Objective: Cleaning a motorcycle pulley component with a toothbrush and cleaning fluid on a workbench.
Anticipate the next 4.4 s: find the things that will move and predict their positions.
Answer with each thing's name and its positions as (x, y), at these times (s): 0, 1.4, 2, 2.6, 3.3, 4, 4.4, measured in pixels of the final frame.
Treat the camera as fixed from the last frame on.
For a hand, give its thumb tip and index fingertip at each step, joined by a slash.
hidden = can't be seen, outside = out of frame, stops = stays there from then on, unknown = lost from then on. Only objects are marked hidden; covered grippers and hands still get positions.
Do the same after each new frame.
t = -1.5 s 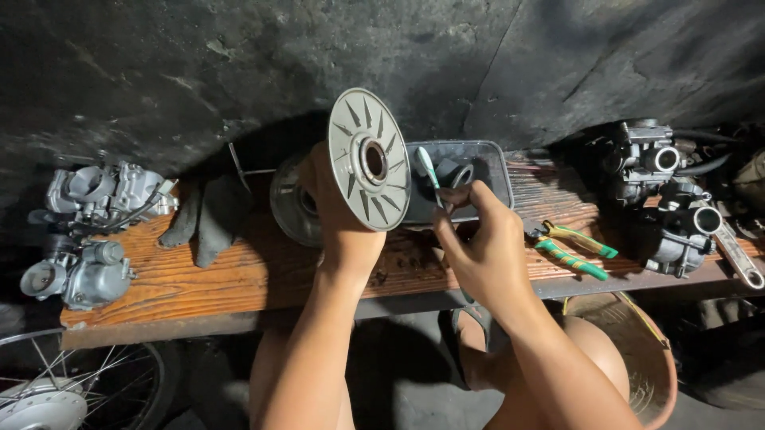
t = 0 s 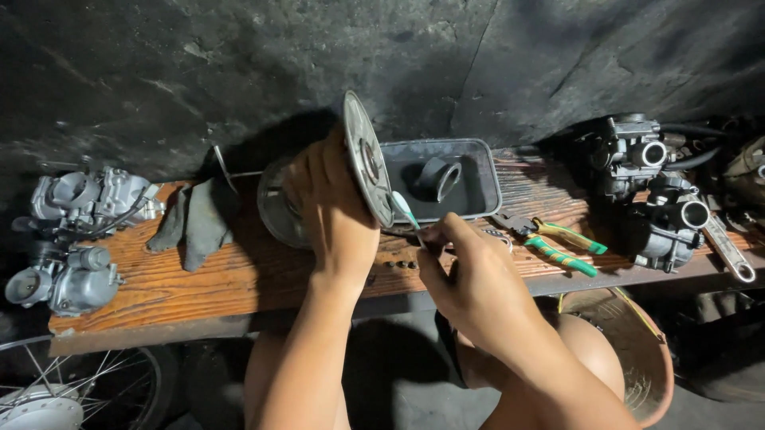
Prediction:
metal pulley half with finned disc and shaft: (366, 160) (377, 165) (373, 180) (372, 183) (398, 205) (435, 222) (426, 225)
green and white toothbrush: (417, 229) (422, 204) (432, 191) (435, 179) (447, 180) (459, 173) (484, 178)
left hand: (370, 161)/(342, 131) (384, 171)/(338, 130) (380, 183)/(337, 158) (391, 191)/(366, 179) (403, 230)/(397, 231) (448, 250)/(416, 258) (438, 246)/(407, 263)
right hand: (420, 253)/(428, 243) (426, 232)/(431, 220) (435, 216)/(438, 206) (442, 201)/(440, 195) (458, 193)/(452, 194) (471, 184)/(458, 180) (502, 191)/(490, 188)

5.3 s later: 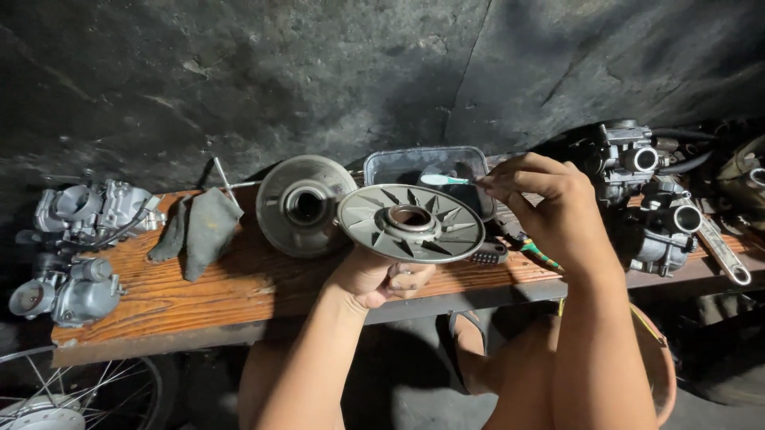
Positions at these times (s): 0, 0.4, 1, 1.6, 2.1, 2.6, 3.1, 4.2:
metal pulley half with finned disc and shaft: (411, 222) (407, 219) (394, 188) (360, 151) (366, 154) (384, 160) (387, 151) (396, 156)
green and white toothbrush: (476, 183) (474, 176) (487, 156) (500, 159) (440, 199) (455, 183) (459, 185) (464, 191)
left hand: (425, 235)/(410, 254) (420, 236)/(408, 247) (411, 206)/(419, 214) (372, 181)/(381, 155) (377, 181)/(398, 161) (382, 181)/(412, 173) (385, 168)/(415, 165) (389, 176)/(414, 173)
right hand: (489, 193)/(482, 195) (489, 187)/(482, 192) (496, 171)/(487, 158) (508, 178)/(503, 159) (452, 201)/(450, 196) (468, 196)/(468, 183) (467, 195)/(471, 186) (465, 198)/(473, 192)

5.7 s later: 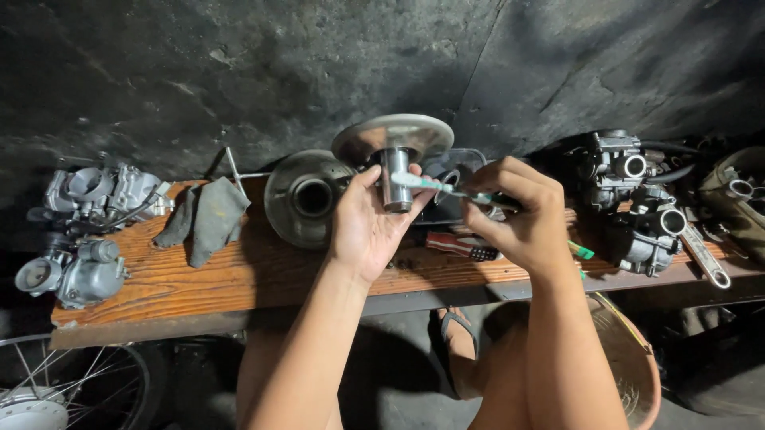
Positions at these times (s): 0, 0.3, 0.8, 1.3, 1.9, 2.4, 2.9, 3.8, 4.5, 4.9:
metal pulley half with finned disc and shaft: (393, 150) (396, 151) (398, 151) (401, 149) (404, 146) (397, 154) (383, 153) (438, 169) (363, 158) (372, 157)
green and white toothbrush: (459, 193) (459, 181) (455, 178) (456, 182) (466, 202) (476, 205) (489, 199) (550, 148) (486, 163) (444, 202)
left hand: (381, 168)/(400, 164) (387, 172)/(401, 166) (387, 175)/(394, 170) (387, 175)/(390, 167) (395, 167)/(392, 170) (409, 174)/(399, 174) (402, 165)/(385, 168) (357, 154)/(366, 149) (286, 152)/(333, 128) (296, 158)/(341, 129)
right hand: (456, 200)/(469, 196) (459, 192)/(474, 191) (455, 188)/(468, 187) (453, 195)/(464, 195) (458, 206)/(476, 207) (472, 210)/(484, 210) (487, 205)/(493, 199) (495, 157)/(488, 157) (497, 181)/(495, 175) (452, 211)/(451, 204)

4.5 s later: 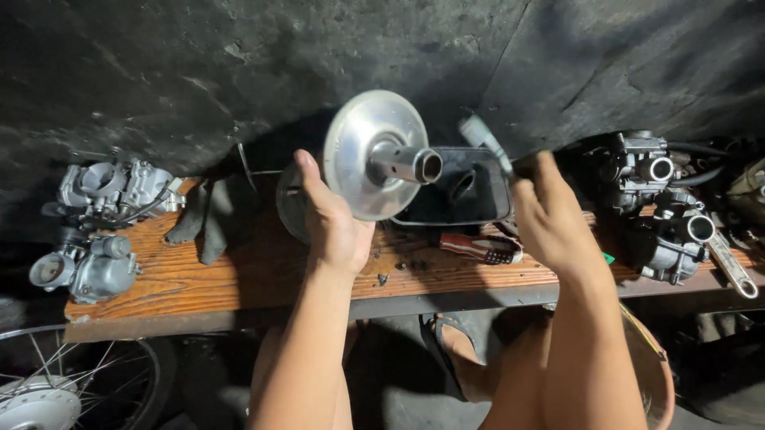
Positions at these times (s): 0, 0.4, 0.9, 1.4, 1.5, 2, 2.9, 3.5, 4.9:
metal pulley half with finned disc and shaft: (379, 156) (389, 156) (383, 156) (392, 156) (394, 155) (405, 159) (406, 164) (394, 160) (382, 153)
green and white toothbrush: (504, 162) (460, 202) (465, 202) (436, 201) (434, 204) (416, 204) (466, 149) (480, 165) (497, 193)
left hand: (301, 150)/(348, 125) (311, 156)/(357, 126) (307, 164)/(347, 129) (318, 166)/(355, 130) (319, 166)/(355, 132) (325, 160)/(359, 131) (316, 168)/(360, 133) (294, 160)/(351, 134) (334, 176)/(364, 140)
right hand: (516, 182)/(514, 175) (468, 212)/(466, 204) (479, 211)/(474, 198) (446, 211)/(440, 200) (446, 213)/(439, 202) (427, 214)/(423, 203) (477, 175)/(472, 155) (487, 181)/(485, 169) (511, 205)/(504, 189)

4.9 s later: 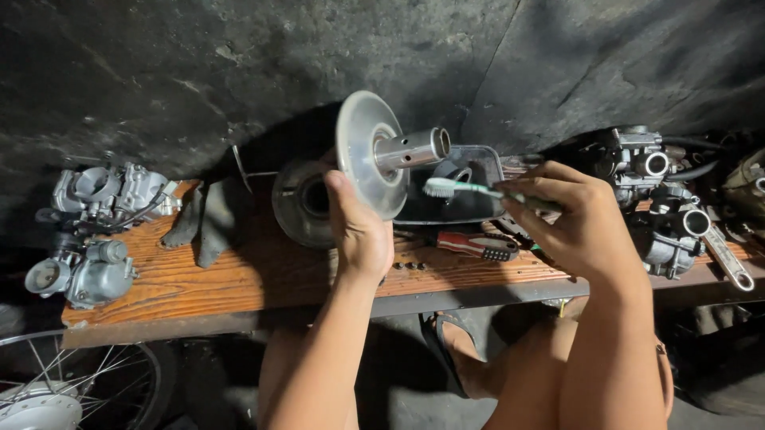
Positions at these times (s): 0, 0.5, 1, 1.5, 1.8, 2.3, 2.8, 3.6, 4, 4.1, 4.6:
metal pulley half with finned disc and shaft: (377, 154) (381, 164) (412, 149) (393, 157) (388, 160) (380, 162) (391, 160) (386, 153) (392, 162) (396, 163) (398, 168)
green and white toothbrush: (493, 192) (449, 186) (467, 180) (465, 180) (455, 185) (452, 189) (451, 189) (444, 189) (464, 179) (473, 172) (465, 180)
left hand: (330, 178)/(359, 141) (382, 169)/(366, 161) (426, 173)/(380, 143) (422, 202)/(364, 183) (421, 210)/(368, 214) (420, 207)/(365, 229) (409, 154)/(371, 181) (379, 130)/(351, 158) (363, 122)/(355, 154) (357, 119)/(357, 154) (346, 120)/(359, 156)
right hand: (506, 204)/(499, 188) (458, 211)/(453, 189) (472, 205)/(472, 186) (468, 205)/(470, 195) (455, 209)/(460, 202) (452, 211)/(461, 204) (451, 209)/(457, 202) (451, 207)/(454, 196) (466, 195)/(465, 181) (473, 185)/(472, 172) (476, 185)/(466, 173)

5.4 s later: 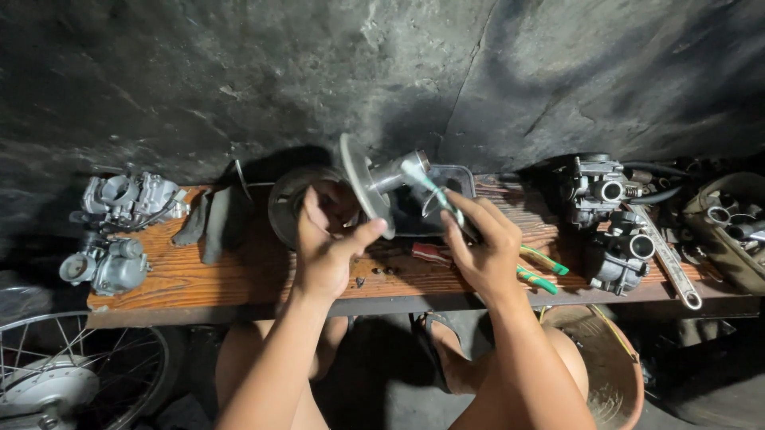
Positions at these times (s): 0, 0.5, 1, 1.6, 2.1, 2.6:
metal pulley half with finned disc and shaft: (371, 185) (377, 194) (370, 189) (364, 192) (368, 201) (383, 216)
green and white toothbrush: (445, 202) (450, 195) (437, 209) (429, 209) (433, 207) (466, 184)
left hand: (392, 219)/(350, 190) (383, 239)/(377, 247) (367, 220)/(355, 232) (353, 212)/(339, 225) (349, 227)/(353, 234) (371, 248)/(363, 255)
right hand: (447, 215)/(444, 198) (450, 216)/(450, 197) (442, 226)/(440, 207) (430, 227)/(427, 205) (436, 225)/(432, 204) (465, 205)/(469, 186)

